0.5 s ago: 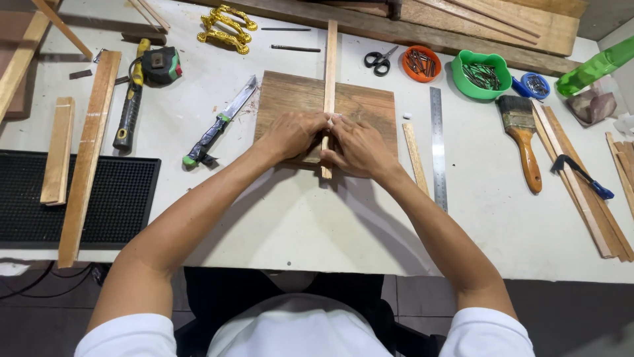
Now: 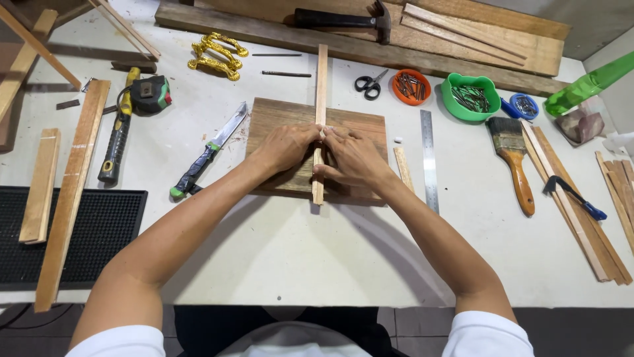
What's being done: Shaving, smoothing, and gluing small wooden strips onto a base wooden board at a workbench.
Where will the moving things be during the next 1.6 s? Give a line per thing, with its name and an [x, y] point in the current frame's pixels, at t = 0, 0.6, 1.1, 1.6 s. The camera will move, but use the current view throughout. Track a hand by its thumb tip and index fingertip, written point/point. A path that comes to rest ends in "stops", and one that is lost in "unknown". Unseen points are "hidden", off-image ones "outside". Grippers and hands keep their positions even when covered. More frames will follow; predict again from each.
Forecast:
left hand: [313, 136]/[316, 134] [312, 95]/[323, 95] [312, 123]/[320, 121] [312, 141]/[318, 140]
right hand: [311, 170]/[325, 129] [322, 155]/[328, 94] [322, 143]/[326, 115] [317, 172]/[322, 137]

